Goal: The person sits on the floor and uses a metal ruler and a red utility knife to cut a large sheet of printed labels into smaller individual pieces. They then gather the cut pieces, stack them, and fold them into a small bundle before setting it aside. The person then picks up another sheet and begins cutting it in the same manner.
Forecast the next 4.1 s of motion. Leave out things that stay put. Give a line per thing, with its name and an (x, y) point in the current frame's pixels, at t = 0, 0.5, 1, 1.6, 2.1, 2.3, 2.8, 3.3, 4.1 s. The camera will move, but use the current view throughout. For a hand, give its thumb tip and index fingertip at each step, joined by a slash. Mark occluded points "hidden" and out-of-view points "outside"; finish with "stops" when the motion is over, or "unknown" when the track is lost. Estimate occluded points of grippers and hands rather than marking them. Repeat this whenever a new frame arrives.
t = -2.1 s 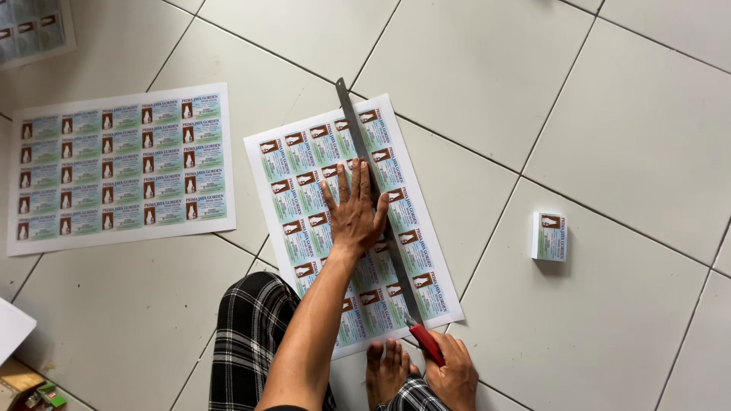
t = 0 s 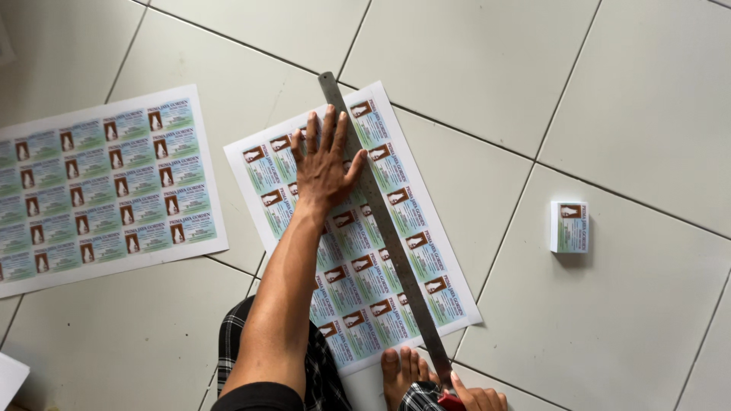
long metal ruler: (386, 226) (387, 221) stops
red utility knife: hidden (456, 404) (455, 404) (456, 403) (480, 404) (483, 403) (477, 401) stops

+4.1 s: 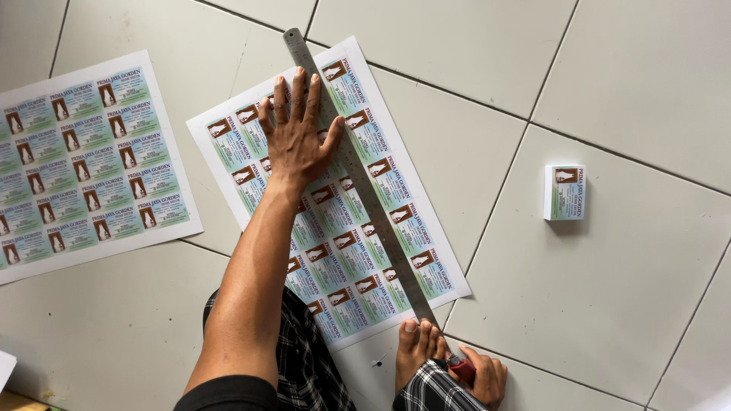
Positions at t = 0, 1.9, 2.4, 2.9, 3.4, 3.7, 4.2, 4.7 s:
long metal ruler: (367, 188) (366, 186) (361, 185) (361, 182) (360, 179) (362, 182) (361, 183) (357, 177)
red utility knife: (461, 369) (461, 367) (435, 219) (330, 86) (325, 83) (322, 87) (338, 129) (398, 252)
left hand: (342, 121)/(314, 76) (344, 121)/(315, 77) (338, 140)/(310, 78) (337, 144)/(306, 76) (339, 150)/(307, 74) (342, 150)/(310, 75) (336, 152)/(309, 76) (345, 147)/(311, 73)
right hand: (450, 369)/(465, 348) (451, 367)/(464, 348) (422, 227)/(424, 210) (324, 90)/(317, 61) (322, 87)/(314, 60) (320, 95)/(314, 60) (334, 140)/(331, 103) (392, 264)/(391, 225)

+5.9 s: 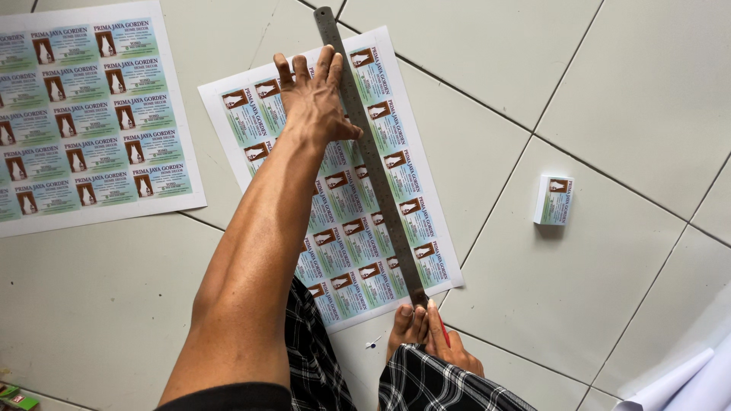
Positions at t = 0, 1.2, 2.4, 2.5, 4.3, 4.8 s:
long metal ruler: (372, 162) (380, 182) (372, 186) (365, 179) (368, 196) (374, 204)
red utility knife: (443, 330) (458, 324) (422, 321) (421, 314) hidden hidden
sheet of printed labels: (338, 183) (338, 183) (365, 194) (369, 193) stops
left hand: (366, 137)/(341, 55) (364, 209)/(329, 170) (376, 197)/(350, 161) (386, 202)/(353, 162) (346, 113)/(326, 70) (346, 113)/(325, 68)
right hand: (427, 331)/(429, 312) (438, 332)/(439, 328) (412, 323)/(413, 307) (411, 318)/(411, 304) unknown

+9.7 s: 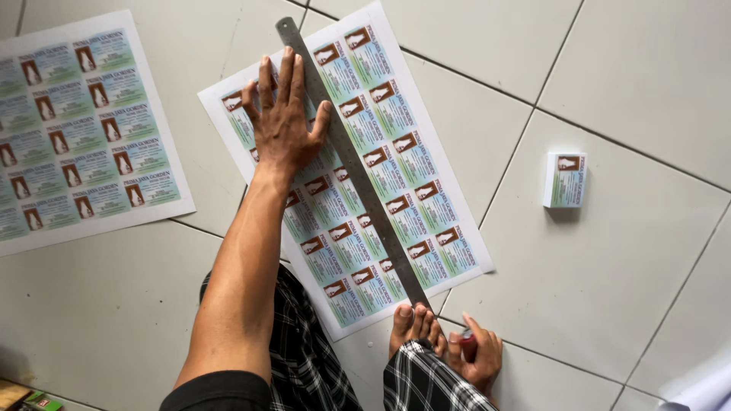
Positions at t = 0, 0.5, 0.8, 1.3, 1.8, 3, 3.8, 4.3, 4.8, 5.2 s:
long metal ruler: (358, 172) (360, 180) (360, 182) (363, 183) (362, 181) (355, 172) (356, 165) (355, 171) (357, 193) (359, 191)
red utility knife: (467, 344) (390, 154) (334, 87) (313, 67) (324, 93) (437, 321) (448, 336) (466, 325) (445, 328) (444, 322)
left hand: (329, 105)/(298, 57) (337, 140)/(300, 64) (333, 143)/(300, 63) (336, 141)/(298, 61) (330, 142)/(299, 61) (342, 140)/(303, 58) (344, 138)/(305, 57) (339, 147)/(320, 96) (388, 237)/(379, 196) (387, 235)/(388, 197)
right hand: (453, 332)/(467, 317) (376, 163)/(383, 145) (328, 96)/(327, 65) (311, 79)/(307, 44) (317, 104)/(317, 69) (421, 325)/(422, 294) (419, 351)/(431, 309) (444, 332)/(454, 318) (414, 336)/(431, 326) (415, 333)/(430, 322)

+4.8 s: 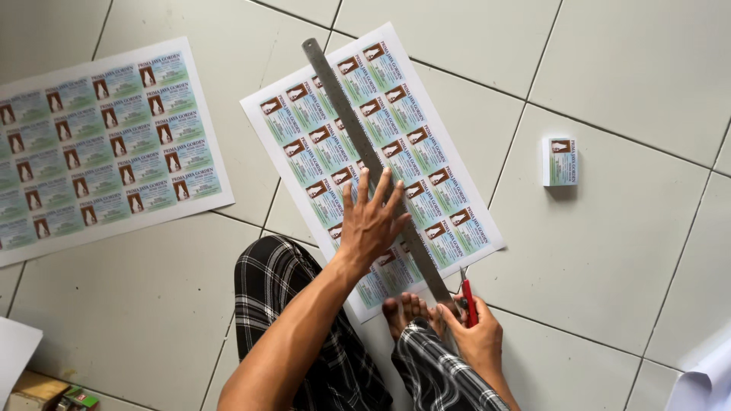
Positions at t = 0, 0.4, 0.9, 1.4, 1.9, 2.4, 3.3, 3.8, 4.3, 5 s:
long metal ruler: (382, 178) (383, 177) (379, 176) (379, 175) (385, 163) (378, 168) (383, 163) (387, 179) (391, 170) (392, 169)
red utility knife: (468, 300) (466, 297) (465, 292) (465, 292) (462, 291) (450, 298) (458, 292) (458, 303) (459, 315) (454, 323)
sheet of printed labels: (373, 174) (373, 174) (373, 174) (373, 174) (390, 163) (398, 162) (404, 157) stops
left hand: (411, 216)/(401, 180) (409, 215)/(409, 180) (401, 208)/(401, 192) (399, 210)/(406, 183) (394, 178)/(382, 147) (394, 167)/(363, 134) (393, 153)/(366, 121) (349, 86)/(324, 55) (352, 86)/(327, 54) (355, 83)/(330, 46)
right hand: (440, 308)/(454, 300) (441, 308)/(452, 300) (442, 305)/(455, 304) (441, 304)/(456, 305) (442, 297)/(451, 292) (448, 307)/(443, 287) (445, 290)/(458, 276) unknown

